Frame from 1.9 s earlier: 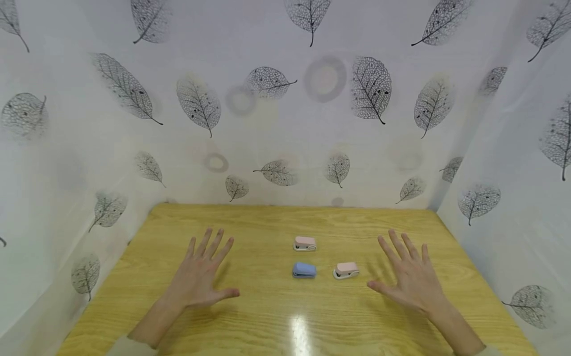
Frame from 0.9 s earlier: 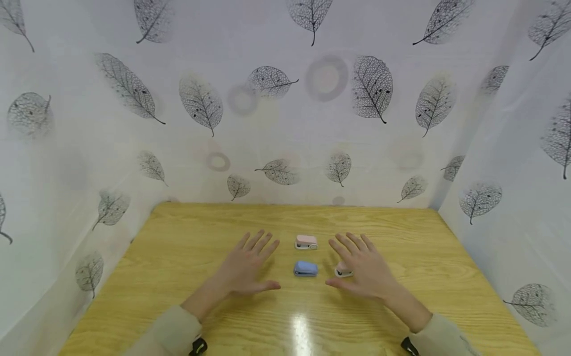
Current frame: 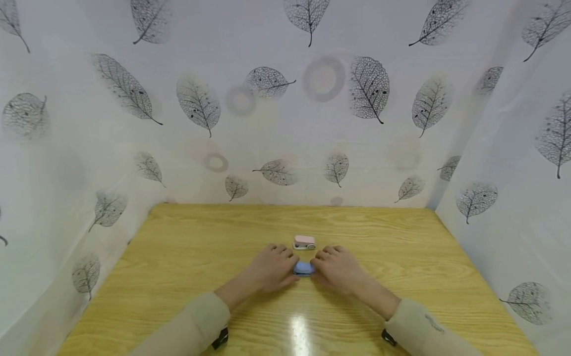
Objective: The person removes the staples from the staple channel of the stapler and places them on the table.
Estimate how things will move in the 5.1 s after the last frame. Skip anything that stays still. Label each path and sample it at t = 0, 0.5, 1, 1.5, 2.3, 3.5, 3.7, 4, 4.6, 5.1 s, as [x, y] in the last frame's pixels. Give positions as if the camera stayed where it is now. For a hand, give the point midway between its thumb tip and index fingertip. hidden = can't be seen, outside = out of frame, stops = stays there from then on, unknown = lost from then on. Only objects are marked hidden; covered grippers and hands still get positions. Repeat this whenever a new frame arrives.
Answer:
blue mini stapler: [303, 268] [289, 269] [265, 270] [245, 269] [238, 269] [239, 267] [241, 267] [243, 265] stops
left hand: [297, 270] [282, 271] [258, 274] [238, 275] [233, 275] stops
right hand: [312, 272] [298, 270] [273, 269] [253, 266] [240, 267] [239, 265] [243, 260] [247, 257] [252, 249] [255, 248]

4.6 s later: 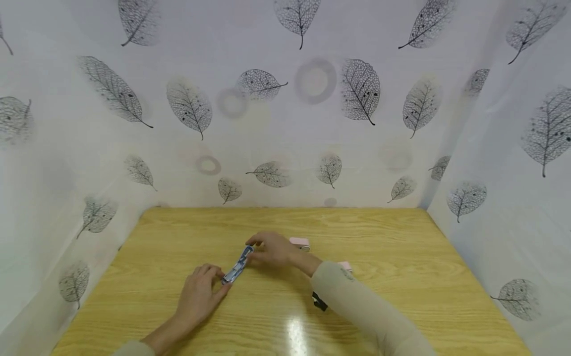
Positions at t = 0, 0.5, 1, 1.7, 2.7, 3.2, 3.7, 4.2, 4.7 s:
strip of staples: hidden hidden hidden hidden [241, 269] [236, 304] [225, 316] stops
right hand: [246, 252] [249, 251] [239, 268] [230, 276] [241, 272] [237, 299] [227, 315] [240, 298] [270, 275]

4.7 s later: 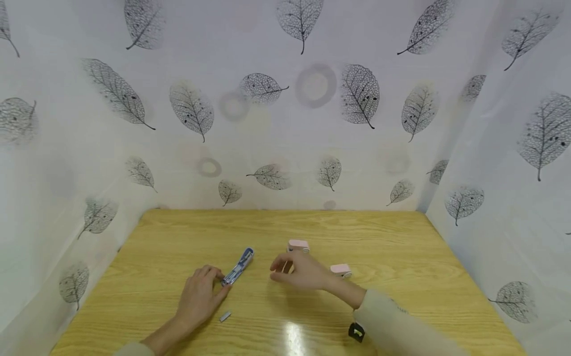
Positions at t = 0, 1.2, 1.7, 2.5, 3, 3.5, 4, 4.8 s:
pink mini stapler: [299, 245] [295, 246] [296, 252] [286, 274] [282, 281] [282, 280] [281, 279] [286, 277]
left hand: [226, 285] [227, 285] [226, 282] [259, 281] [273, 288] stops
right hand: [270, 276] [299, 247] [298, 254] [290, 274] [286, 280] [282, 281] [282, 281] [292, 273]

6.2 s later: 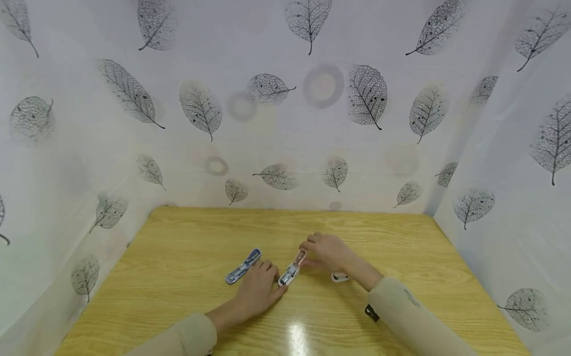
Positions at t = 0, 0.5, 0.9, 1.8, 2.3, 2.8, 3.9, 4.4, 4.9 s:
strip of staples: hidden hidden hidden hidden hidden [288, 275] [292, 301] [283, 310] [283, 310]
right hand: [301, 259] [304, 256] [308, 256] [289, 270] [287, 276] [288, 278] [294, 300] [286, 310] [302, 297]

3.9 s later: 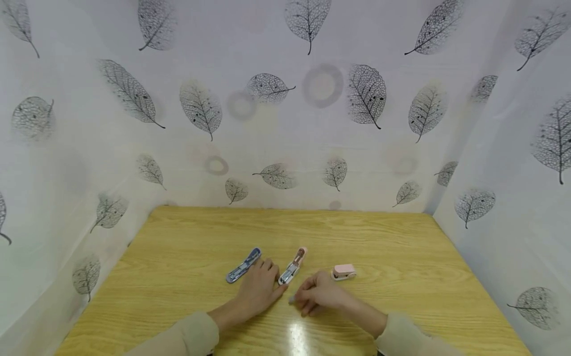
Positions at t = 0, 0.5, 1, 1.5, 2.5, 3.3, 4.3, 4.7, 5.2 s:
pink mini stapler: [344, 271] [344, 271] [344, 271] [344, 271] [342, 271] [335, 283] stops
strip of staples: [292, 300] [283, 308] [283, 309] [283, 309] [283, 309] hidden hidden hidden hidden
left hand: [281, 285] [280, 285] [281, 285] [281, 285] [280, 285] [320, 297] [326, 293] stops
right hand: [294, 299] [286, 308] [301, 296] [331, 275] [343, 273] [335, 283] stops

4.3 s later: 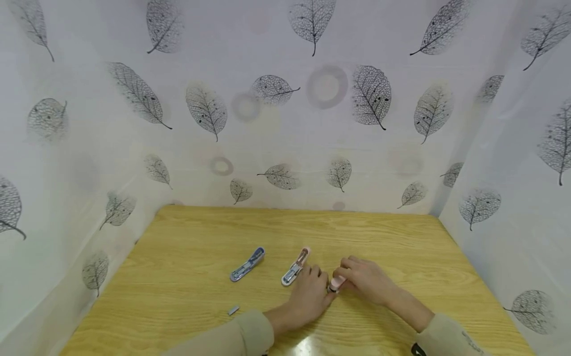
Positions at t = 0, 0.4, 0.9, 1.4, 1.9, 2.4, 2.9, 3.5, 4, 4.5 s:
right hand: [337, 286] [337, 285] [337, 284] [340, 281] [341, 272] [347, 265] [348, 261] [349, 261] [343, 273] [339, 281]

